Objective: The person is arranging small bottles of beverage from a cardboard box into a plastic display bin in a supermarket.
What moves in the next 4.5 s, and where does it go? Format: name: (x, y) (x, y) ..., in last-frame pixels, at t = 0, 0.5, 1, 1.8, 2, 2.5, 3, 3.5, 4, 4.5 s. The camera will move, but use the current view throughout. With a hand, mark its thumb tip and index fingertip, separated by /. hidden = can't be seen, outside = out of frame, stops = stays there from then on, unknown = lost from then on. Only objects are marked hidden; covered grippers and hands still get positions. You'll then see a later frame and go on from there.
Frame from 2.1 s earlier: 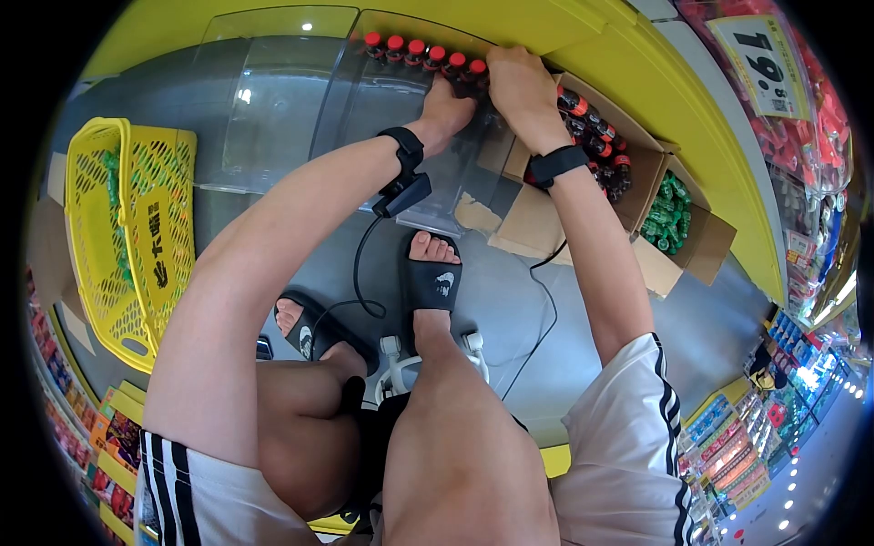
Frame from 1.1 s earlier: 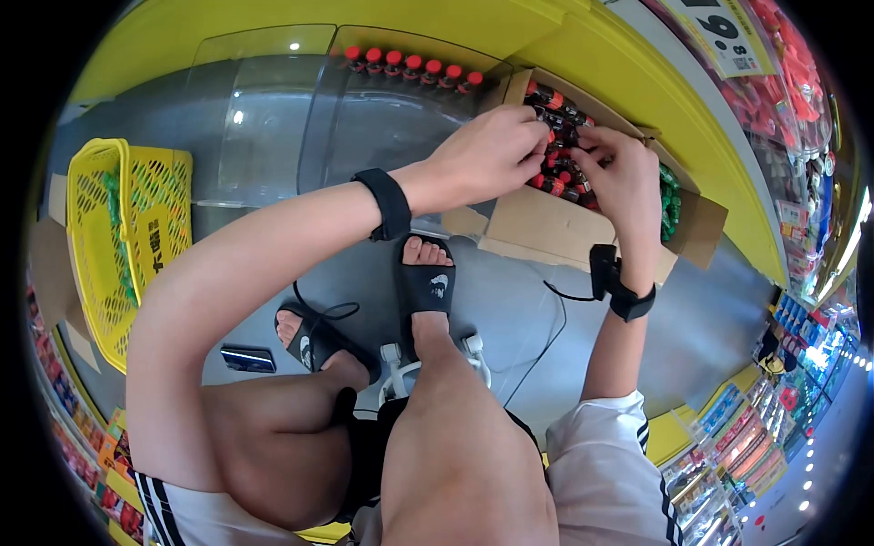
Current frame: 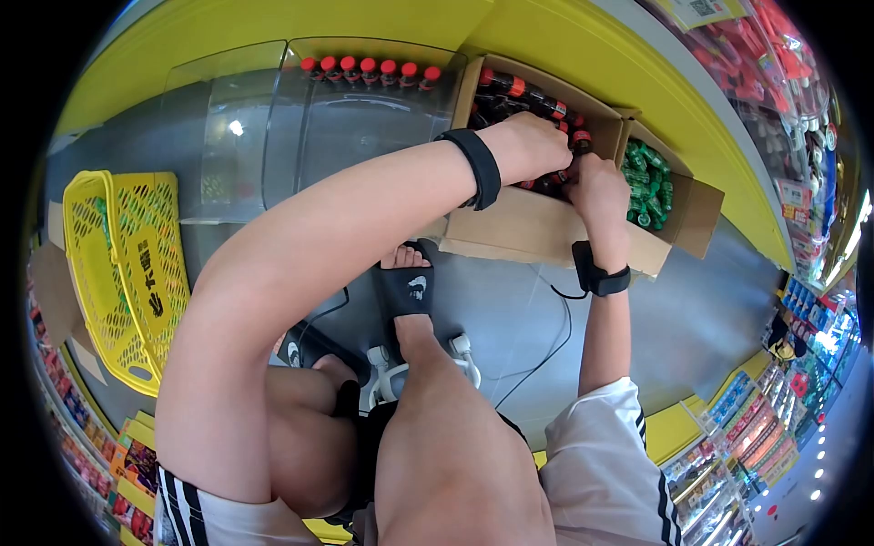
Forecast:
small red-capped cola bottle: hidden hidden (560, 165) (485, 117) (438, 99) (433, 83) (434, 77) (434, 76) (416, 86) (329, 98)
left hand: (535, 157)/(537, 157) (551, 157)/(550, 158) (540, 146)/(547, 148) (446, 127)/(456, 103) (434, 118)/(434, 89) (424, 124)/(422, 87) (431, 120)/(431, 77) (430, 129)/(432, 82) (415, 128)/(421, 90) (358, 113)/(355, 97)
right hand: (574, 182)/(579, 170) (574, 180)/(578, 170) (559, 180)/(568, 163) (515, 122)/(523, 96) (455, 93)/(465, 74) (442, 78)/(458, 73) (442, 73)/(454, 68) (444, 68)/(455, 62) (427, 79)/(435, 66) (330, 89)/(340, 75)

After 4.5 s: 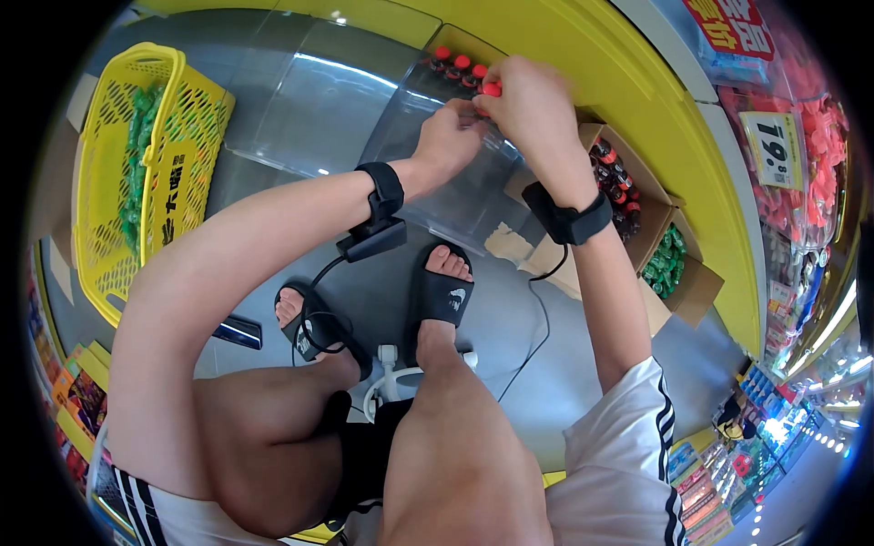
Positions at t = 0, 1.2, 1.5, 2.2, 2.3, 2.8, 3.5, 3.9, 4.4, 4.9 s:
small red-capped cola bottle: (482, 101) (433, 85) (432, 82) (432, 82) (431, 82) (431, 81) (430, 76) (426, 88) (438, 89) (427, 86)
left hand: (484, 124)/(478, 106) (457, 103)/(441, 88) (461, 99)/(441, 77) (454, 102)/(438, 70) (455, 101)/(439, 69) (455, 101)/(441, 74) (437, 131)/(425, 98) (439, 116)/(429, 82) (450, 114)/(439, 87) (450, 125)/(434, 97)
right hand: (484, 93)/(498, 86) (433, 78)/(441, 67) (436, 72)/(439, 61) (432, 71)/(434, 58) (433, 70)/(435, 57) (442, 70)/(439, 56) (460, 104)/(463, 82) (445, 104)/(444, 77) (470, 111)/(468, 85) (469, 102)/(468, 76)

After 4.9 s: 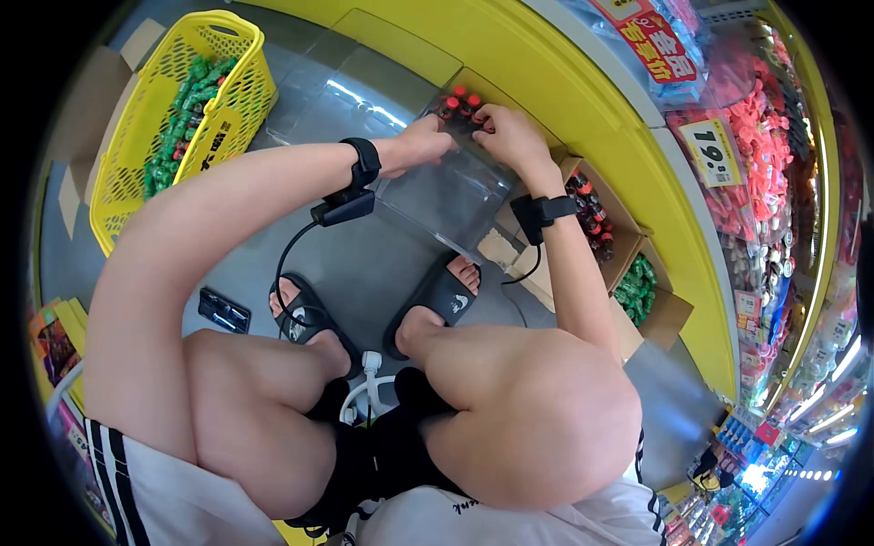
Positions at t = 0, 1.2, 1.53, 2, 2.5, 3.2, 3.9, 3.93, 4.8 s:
left hand: (463, 142)/(451, 123) (452, 142)/(451, 120) (458, 138)/(458, 115) (461, 138)/(456, 108) (457, 145)/(450, 110) (465, 132)/(458, 110) (481, 153)/(482, 141) (484, 155)/(487, 143) (567, 210)/(574, 208)
right hand: (478, 130)/(479, 110) (454, 104)/(455, 94) (452, 104)/(455, 96) (456, 103)/(456, 93) (456, 101)/(459, 89) (453, 103)/(454, 96) (459, 92)/(462, 82) (464, 92)/(467, 83) (604, 250)/(613, 235)

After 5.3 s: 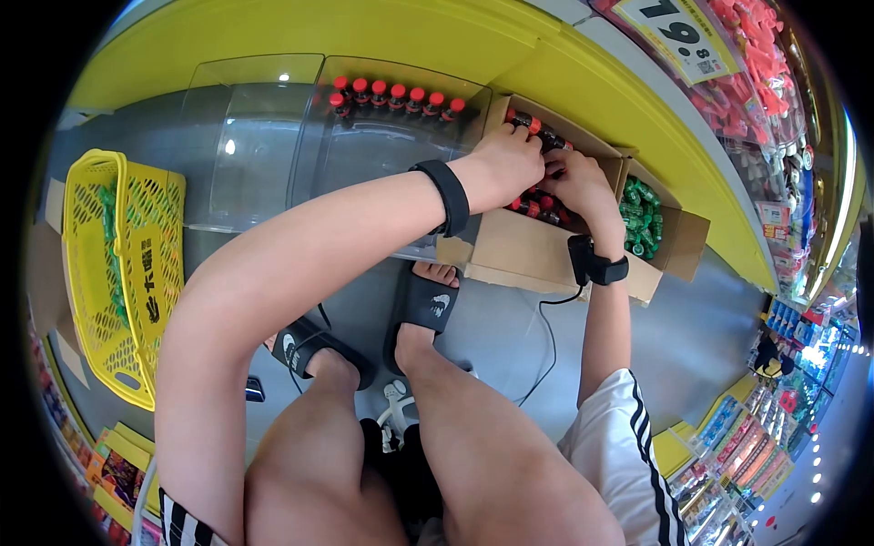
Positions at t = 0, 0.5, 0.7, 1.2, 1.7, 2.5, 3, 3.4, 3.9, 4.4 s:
small red-capped cola bottle: hidden hidden (545, 167) (526, 145) (419, 130) (359, 124) (361, 116) (356, 114) stops
left hand: (512, 167)/(520, 157) (513, 156)/(519, 150) (515, 155)/(523, 149) (493, 140)/(506, 120) (401, 141)/(399, 116) (365, 140)/(356, 117) (382, 141)/(368, 115) (384, 129)/(374, 113) stops
right hand: (544, 182)/(543, 163) (539, 186)/(539, 169) (540, 187)/(539, 171) (552, 163)/(555, 143) (441, 124)/(443, 109) (365, 108)/(364, 96) (362, 102)/(361, 93) (355, 101)/(353, 91) stops

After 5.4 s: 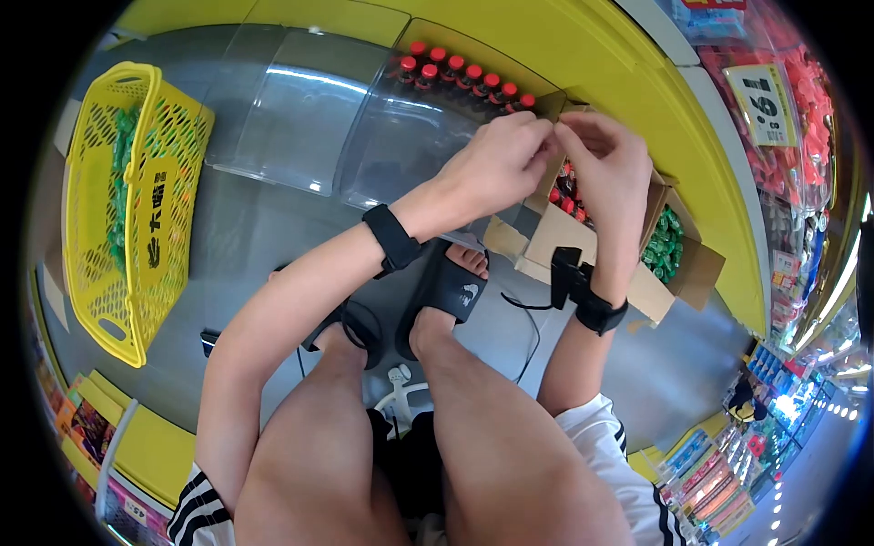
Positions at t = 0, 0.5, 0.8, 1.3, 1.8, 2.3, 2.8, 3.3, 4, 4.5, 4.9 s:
small red-capped cola bottle: hidden hidden (574, 198) (588, 195) (604, 199) (581, 166) (488, 123) (461, 109) (435, 96) stops
left hand: (541, 151)/(545, 139) (566, 184)/(571, 183) (553, 183)/(553, 182) (560, 195)/(564, 185) (570, 197)/(580, 179) (545, 164)/(555, 143) (461, 120)/(464, 96) (439, 109)/(440, 89) (431, 110)/(422, 97) (441, 116)/(426, 101) (446, 112)/(434, 94)
right hand: (567, 130)/(570, 122) (591, 199)/(595, 187) (571, 200)/(572, 197) (604, 205)/(603, 198) (621, 207)/(618, 198) (606, 179)/(605, 165) (533, 130)/(533, 119) (496, 108)/(504, 100) (451, 81)/(456, 80) (443, 82)/(449, 78) (442, 76)/(445, 64)

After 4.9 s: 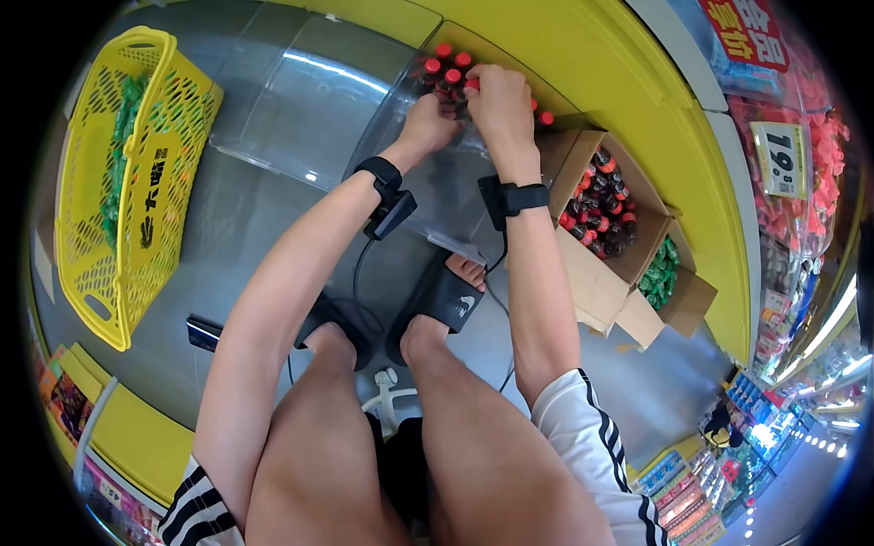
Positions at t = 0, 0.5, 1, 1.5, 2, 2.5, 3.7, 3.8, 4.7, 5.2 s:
left hand: (465, 121)/(455, 100) (457, 125)/(467, 108) (462, 130)/(462, 104) (467, 126)/(469, 102) (461, 127)/(470, 102) (458, 125)/(468, 104) (473, 144)/(477, 135) (485, 143)/(499, 131) (596, 213)/(600, 207) (587, 220)/(588, 222)
right hand: (469, 84)/(473, 72) (469, 85)/(473, 66) (470, 86)/(473, 75) (471, 86)/(472, 73) (470, 86)/(474, 72) (470, 91)/(475, 73) (477, 108)/(486, 87) (478, 119)/(486, 98) (614, 235)/(620, 222) (597, 251)/(596, 232)

